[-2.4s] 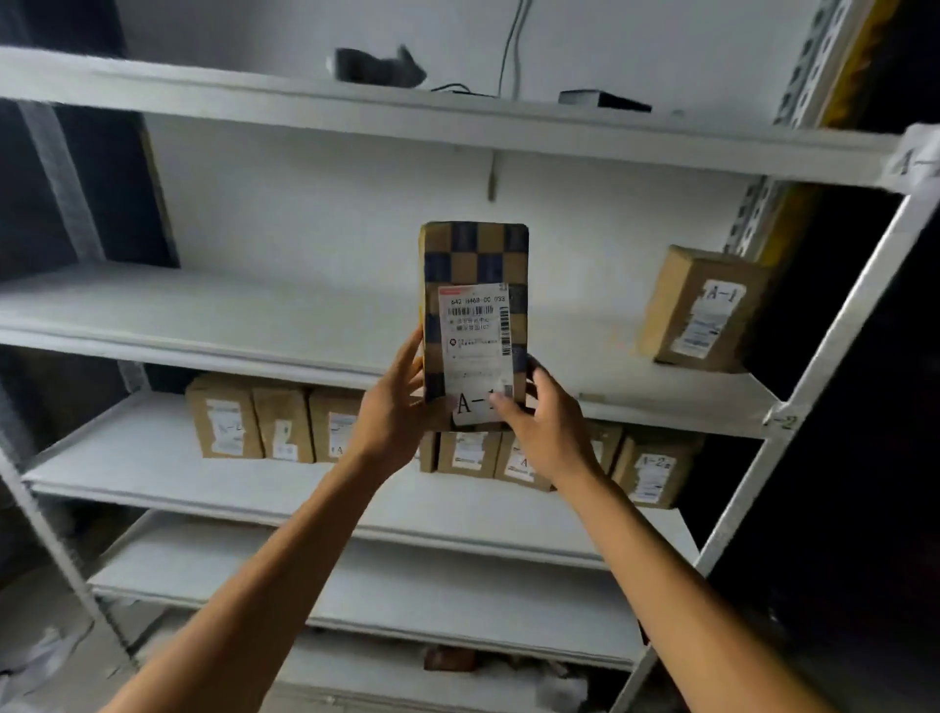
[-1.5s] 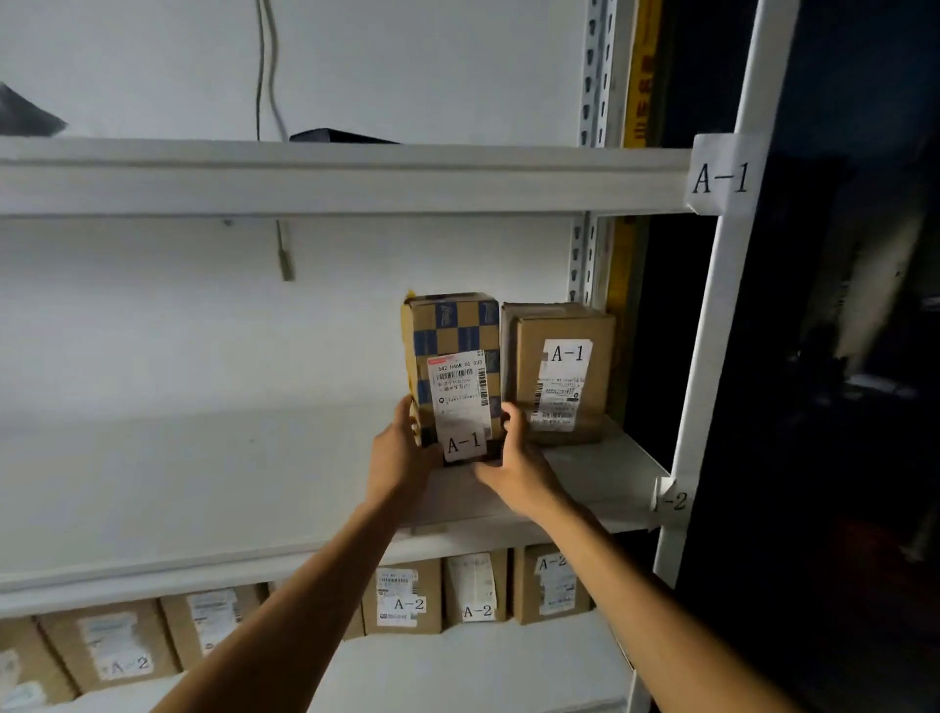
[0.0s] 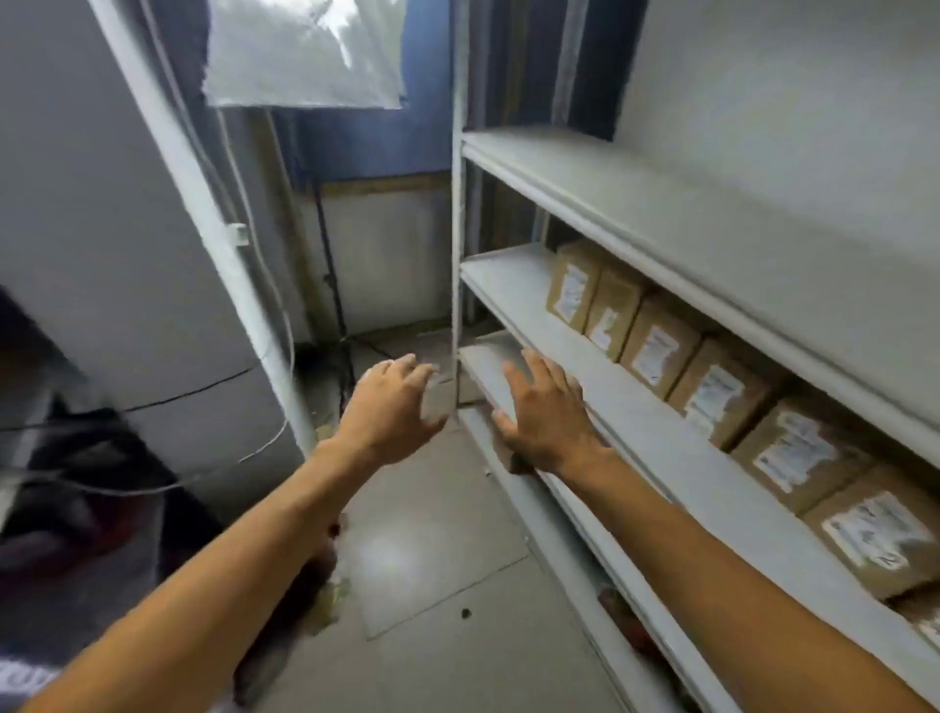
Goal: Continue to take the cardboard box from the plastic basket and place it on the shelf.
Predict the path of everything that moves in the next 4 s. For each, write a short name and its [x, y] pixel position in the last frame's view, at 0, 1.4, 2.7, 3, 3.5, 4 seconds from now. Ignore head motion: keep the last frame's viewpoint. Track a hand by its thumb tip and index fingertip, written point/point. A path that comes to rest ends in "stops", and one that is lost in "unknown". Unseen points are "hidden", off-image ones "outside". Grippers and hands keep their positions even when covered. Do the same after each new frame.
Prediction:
right hand: [492, 408]/[506, 358] outside outside outside outside outside

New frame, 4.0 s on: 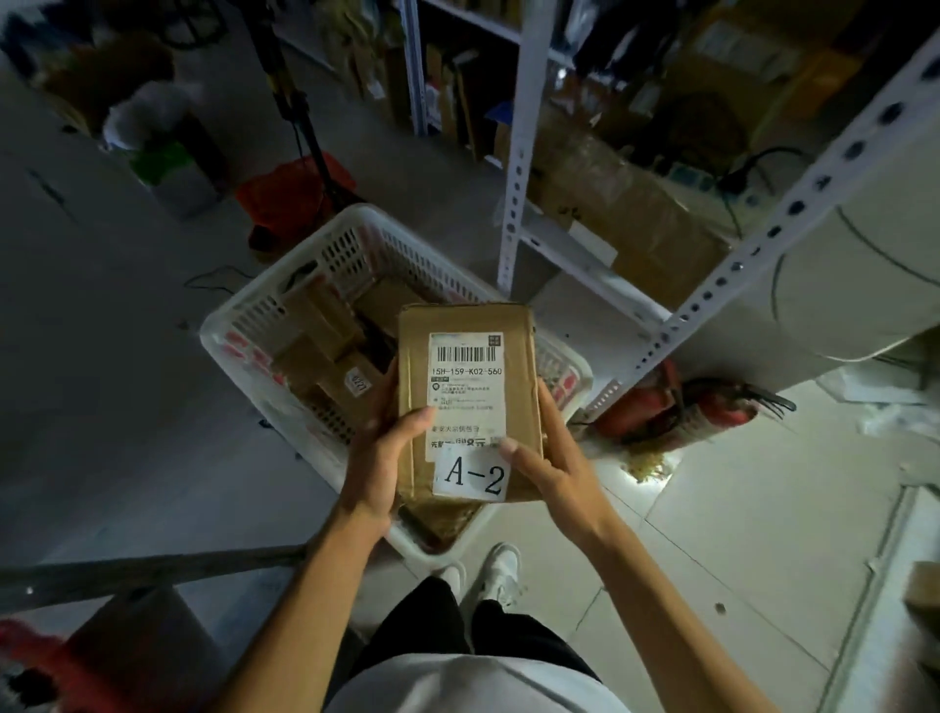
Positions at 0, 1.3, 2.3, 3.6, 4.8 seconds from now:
brown cardboard box labeled A-2: [467, 400] outside outside outside outside
left hand: [432, 414]/[430, 371] outside outside outside outside
right hand: [496, 445]/[524, 372] outside outside outside outside

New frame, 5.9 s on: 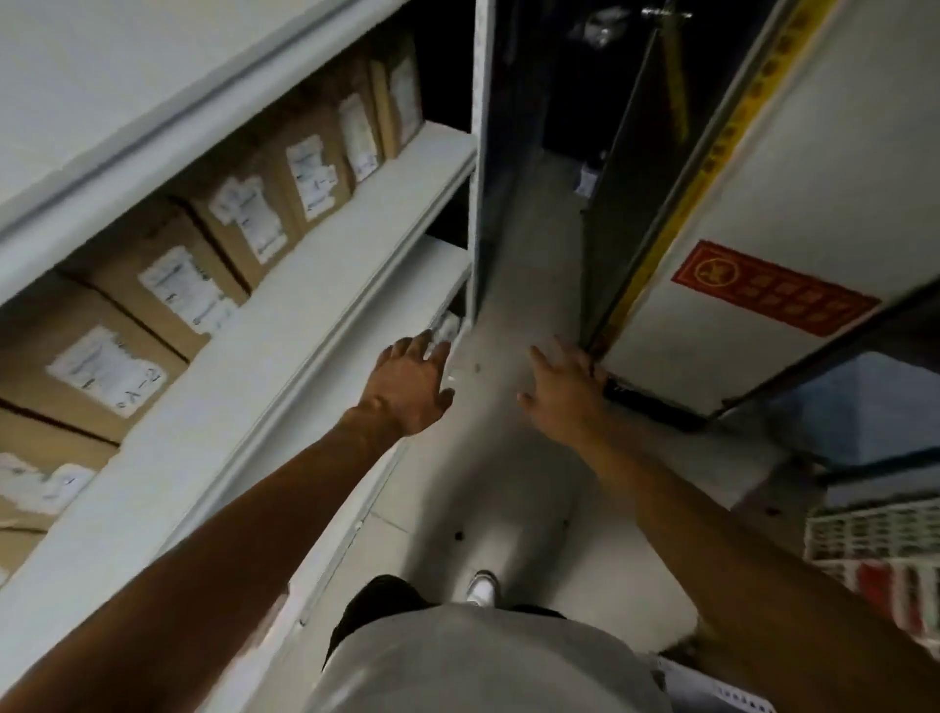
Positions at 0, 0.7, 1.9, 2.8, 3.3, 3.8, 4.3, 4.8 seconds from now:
left hand: [453, 389]/[442, 338] [762, 328]/[786, 293] outside outside outside outside outside outside
right hand: [521, 391]/[533, 345] [810, 390]/[861, 374] outside outside outside outside outside outside

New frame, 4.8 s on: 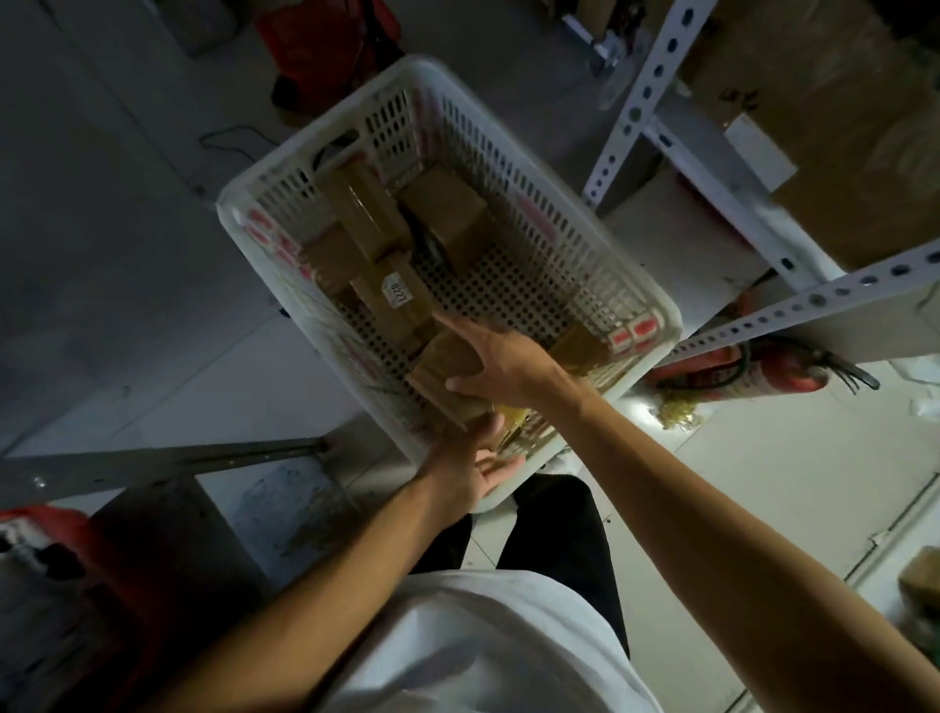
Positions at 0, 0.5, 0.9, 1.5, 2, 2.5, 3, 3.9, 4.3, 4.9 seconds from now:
flat A-1 cardboard box marked 80: [463, 382] [491, 400] [502, 405] [526, 324] [588, 346] [782, 463] outside outside outside hidden
left hand: [505, 416]/[499, 415] [468, 383]/[439, 399] [467, 365]/[485, 399] [494, 404]/[469, 319] [521, 394]/[520, 317] [644, 449]/[671, 385] outside outside outside unknown
right hand: [447, 383]/[441, 309] [502, 387]/[548, 365] [500, 394]/[516, 377] [535, 425]/[571, 334] [600, 418]/[655, 338] [835, 452]/[890, 402] outside outside outside unknown

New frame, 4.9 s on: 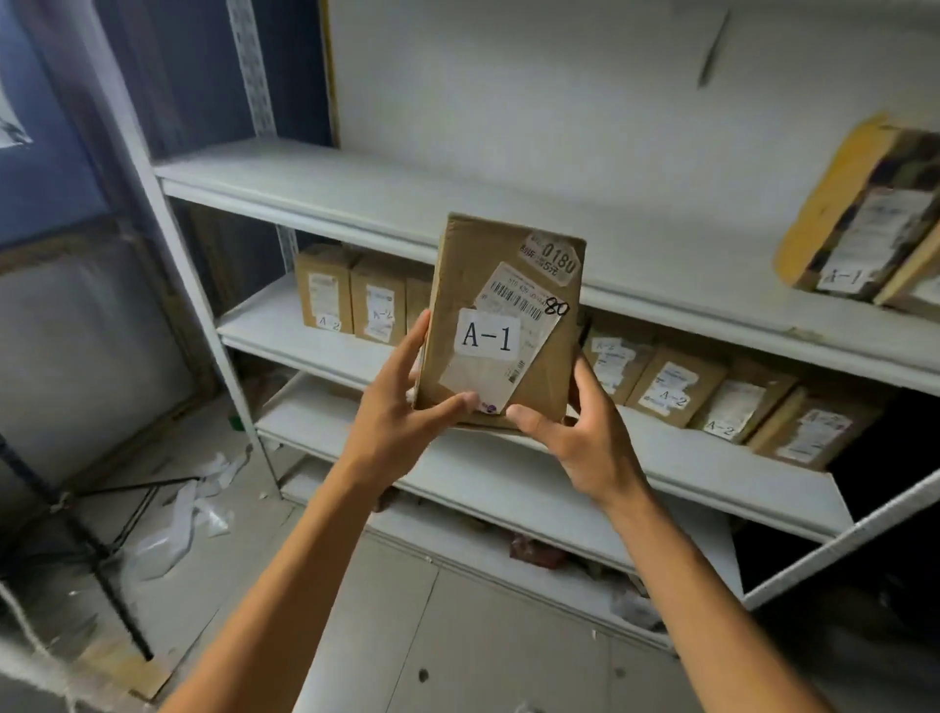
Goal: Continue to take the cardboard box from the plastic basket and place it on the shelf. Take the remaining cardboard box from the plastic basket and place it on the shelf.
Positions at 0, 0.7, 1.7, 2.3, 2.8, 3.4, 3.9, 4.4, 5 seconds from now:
flat A-1 cardboard box marked 80: [502, 323] [792, 195] [823, 183] [822, 186] [831, 197] stops
left hand: [478, 400]/[435, 310] [717, 260]/[713, 193] [733, 244]/[721, 190] [720, 257]/[732, 224] [608, 295]/[587, 257] outside unknown
right hand: [509, 408]/[539, 340] [741, 278]/[799, 212] [772, 269]/[810, 207] [765, 273]/[789, 222] [632, 284]/[631, 256] outside unknown

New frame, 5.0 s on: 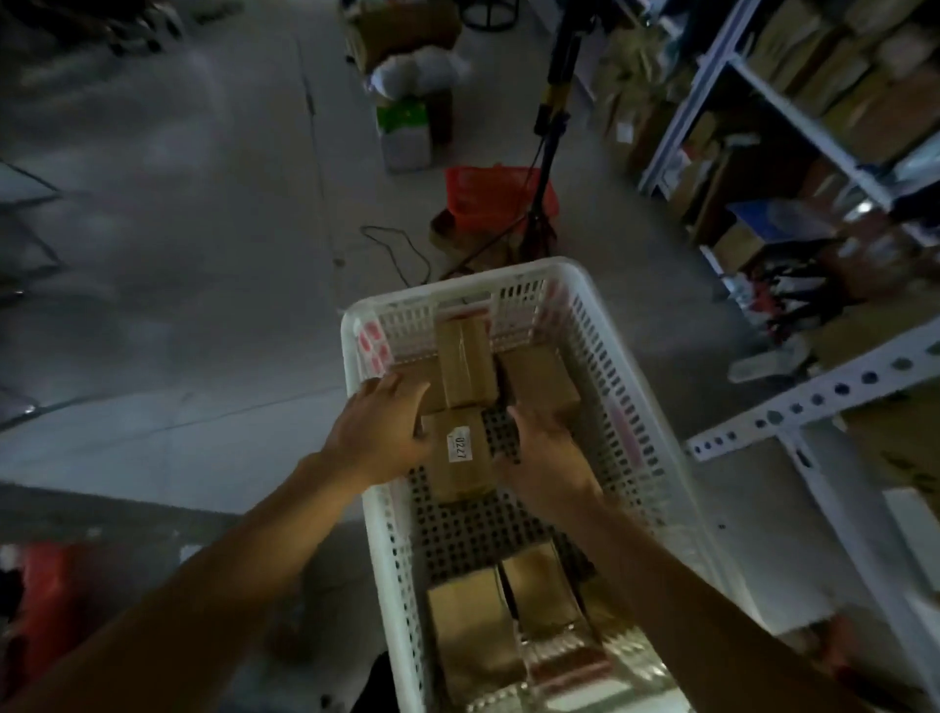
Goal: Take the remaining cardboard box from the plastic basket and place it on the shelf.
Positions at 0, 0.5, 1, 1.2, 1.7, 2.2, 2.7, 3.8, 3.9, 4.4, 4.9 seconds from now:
small cardboard box labeled A-1: [466, 360] [474, 353] [462, 353] [448, 373] [481, 470] [772, 610] outside hidden hidden hidden hidden
left hand: [428, 430]/[426, 377] [465, 365]/[483, 302] [449, 364]/[430, 324] [438, 402]/[422, 353] [456, 496]/[416, 429] outside/[614, 468] outside unknown
right hand: [491, 449]/[511, 401] [468, 392]/[497, 388] [459, 376]/[489, 364] [457, 400]/[492, 382] [532, 489]/[546, 503] [852, 653]/[808, 580] outside unknown

